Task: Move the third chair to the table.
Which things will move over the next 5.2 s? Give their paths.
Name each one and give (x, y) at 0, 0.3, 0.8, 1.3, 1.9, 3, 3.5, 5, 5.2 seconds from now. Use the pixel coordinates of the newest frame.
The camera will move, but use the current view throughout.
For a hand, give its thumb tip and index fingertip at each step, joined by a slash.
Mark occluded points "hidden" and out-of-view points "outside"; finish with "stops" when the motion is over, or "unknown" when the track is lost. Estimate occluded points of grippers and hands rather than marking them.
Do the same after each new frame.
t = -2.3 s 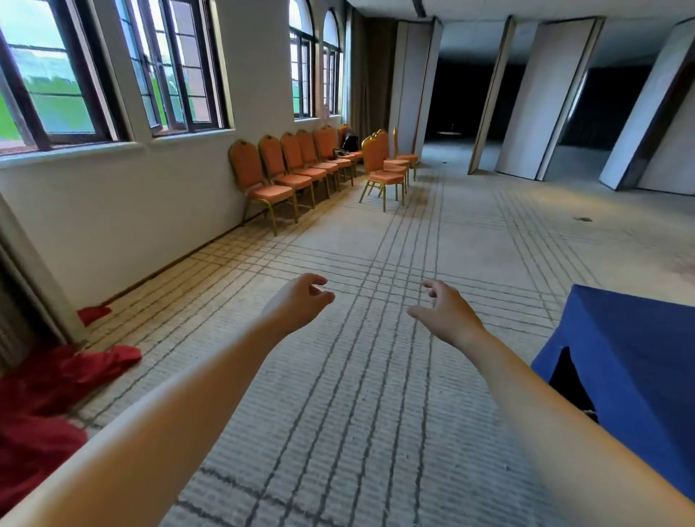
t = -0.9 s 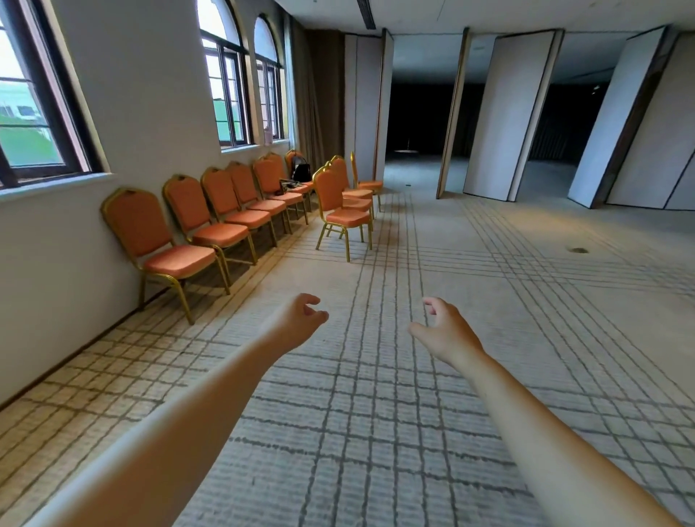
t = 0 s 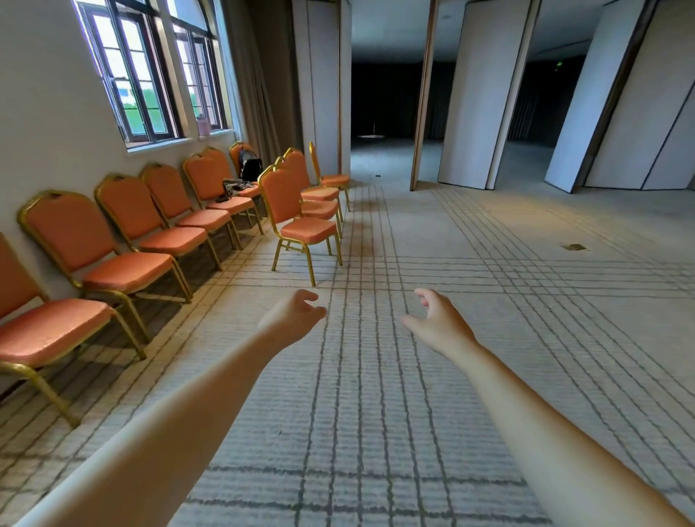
left hand: (326, 305)/(315, 294) (347, 233)/(338, 230) (342, 202)/(337, 202) (336, 189)/(332, 190) (334, 179)/(330, 181) (321, 175)/(317, 179) (308, 181)/(304, 185) (319, 228)/(323, 232) (320, 230)/(324, 235)
right hand: (400, 312)/(414, 286) (398, 232)/(406, 218) (374, 201)/(380, 193) (360, 188)/(365, 184) (352, 175)/(355, 173) (330, 171)/(326, 171) (313, 176)/(307, 177) (293, 219)/(286, 221) (290, 222)/(285, 224)

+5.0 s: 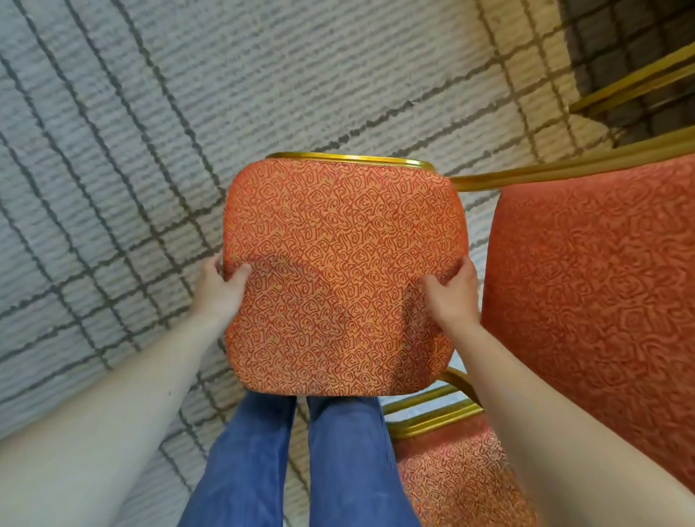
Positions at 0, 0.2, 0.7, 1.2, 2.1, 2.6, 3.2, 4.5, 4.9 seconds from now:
orange banquet chair with gold frame: (386, 277) (383, 275) (378, 266) (376, 265) (253, 268) outside hidden hidden hidden
left hand: (245, 263)/(225, 256) (236, 253)/(232, 261) (230, 249)/(236, 262) (234, 250)/(260, 252) outside unknown
right hand: (425, 272)/(458, 255) (436, 262)/(463, 259) (431, 260)/(446, 260) (430, 256)/(438, 266) (345, 191)/(383, 206) unknown

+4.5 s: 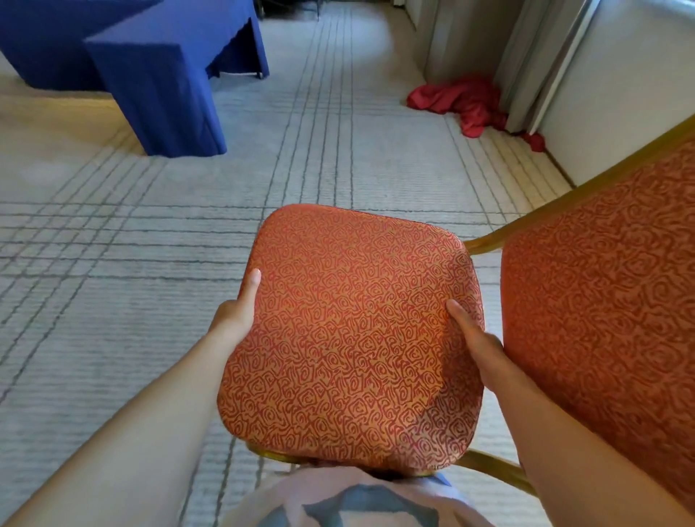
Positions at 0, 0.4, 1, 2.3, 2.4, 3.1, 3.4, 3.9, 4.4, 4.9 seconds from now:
orange banquet chair with gold frame: (396, 339) (388, 223) (355, 136) (335, 43) (331, 36) (330, 12) (334, 8) outside outside outside
left hand: (256, 267)/(250, 313) (289, 173)/(282, 215) (295, 99)/(285, 136) (297, 17)/(290, 44) (294, 10)/(288, 36) outside/(293, 14) outside/(298, 10) outside outside outside
right hand: (446, 300)/(447, 324) (420, 191)/(424, 218) (377, 115)/(382, 143) (349, 31)/(355, 53) (345, 24)/(349, 45) (343, 1)/(346, 18) outside/(348, 15) outside/(346, 1) outside outside

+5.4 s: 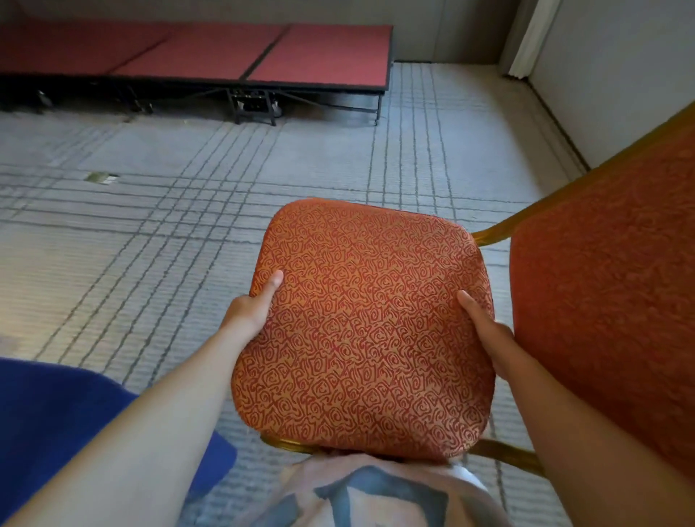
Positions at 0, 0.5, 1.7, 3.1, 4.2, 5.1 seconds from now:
orange banquet chair with gold frame: (407, 330) (310, 219) (51, 160) outside (12, 255) (10, 222)
left hand: (280, 268)/(264, 304) (198, 168)/(197, 218) outside outside outside outside
right hand: (455, 292)/(457, 314) (324, 168)/(339, 199) (36, 117)/(66, 139) outside/(2, 228) (22, 243)/(29, 230) outside

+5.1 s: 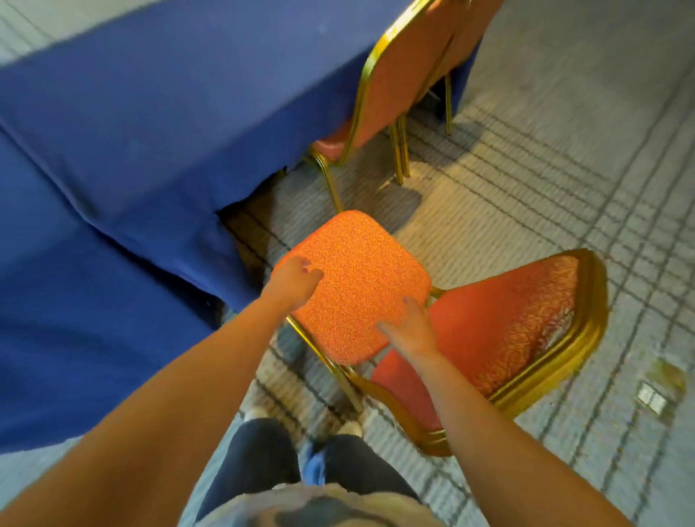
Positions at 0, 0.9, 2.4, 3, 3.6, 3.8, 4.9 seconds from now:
orange banquet chair with gold frame: (391, 313) (391, 313) (400, 301) (397, 296) (364, 253) (340, 227) (283, 175)
left hand: (321, 270)/(308, 262) (399, 298)/(390, 287) (394, 346)/(382, 364) (391, 334)/(376, 382) (347, 287)/(327, 329) (317, 254)/(304, 292) (229, 174)/(219, 202)
right hand: (373, 326)/(398, 301) (475, 298)/(481, 244) (456, 282)/(463, 280) (449, 272)/(468, 279) (415, 233)/(433, 243) (385, 204)/(402, 215) (288, 143)/(298, 152)

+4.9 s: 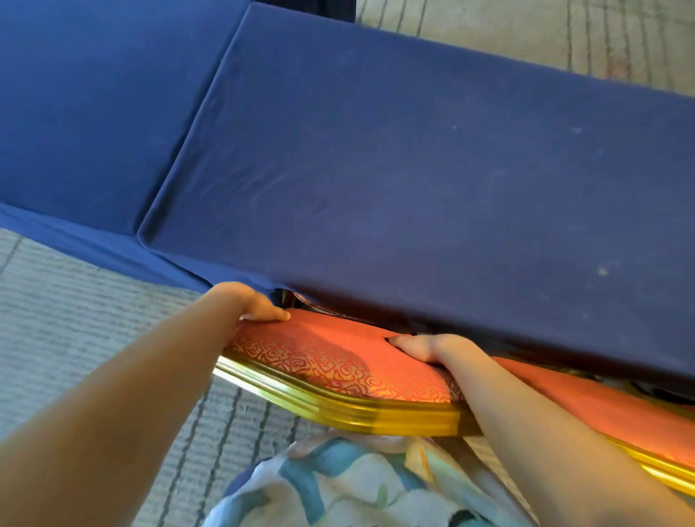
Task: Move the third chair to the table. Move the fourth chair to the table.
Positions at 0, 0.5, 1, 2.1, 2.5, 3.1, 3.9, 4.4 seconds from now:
orange banquet chair with gold frame: (345, 353) (340, 361) (300, 429) hidden hidden hidden hidden hidden
left hand: (289, 311)/(264, 311) (296, 308)/(284, 317) (205, 342)/(213, 312) unknown
right hand: (389, 334)/(399, 338) (363, 336)/(373, 336) (292, 355)/(314, 316) outside outside outside outside outside

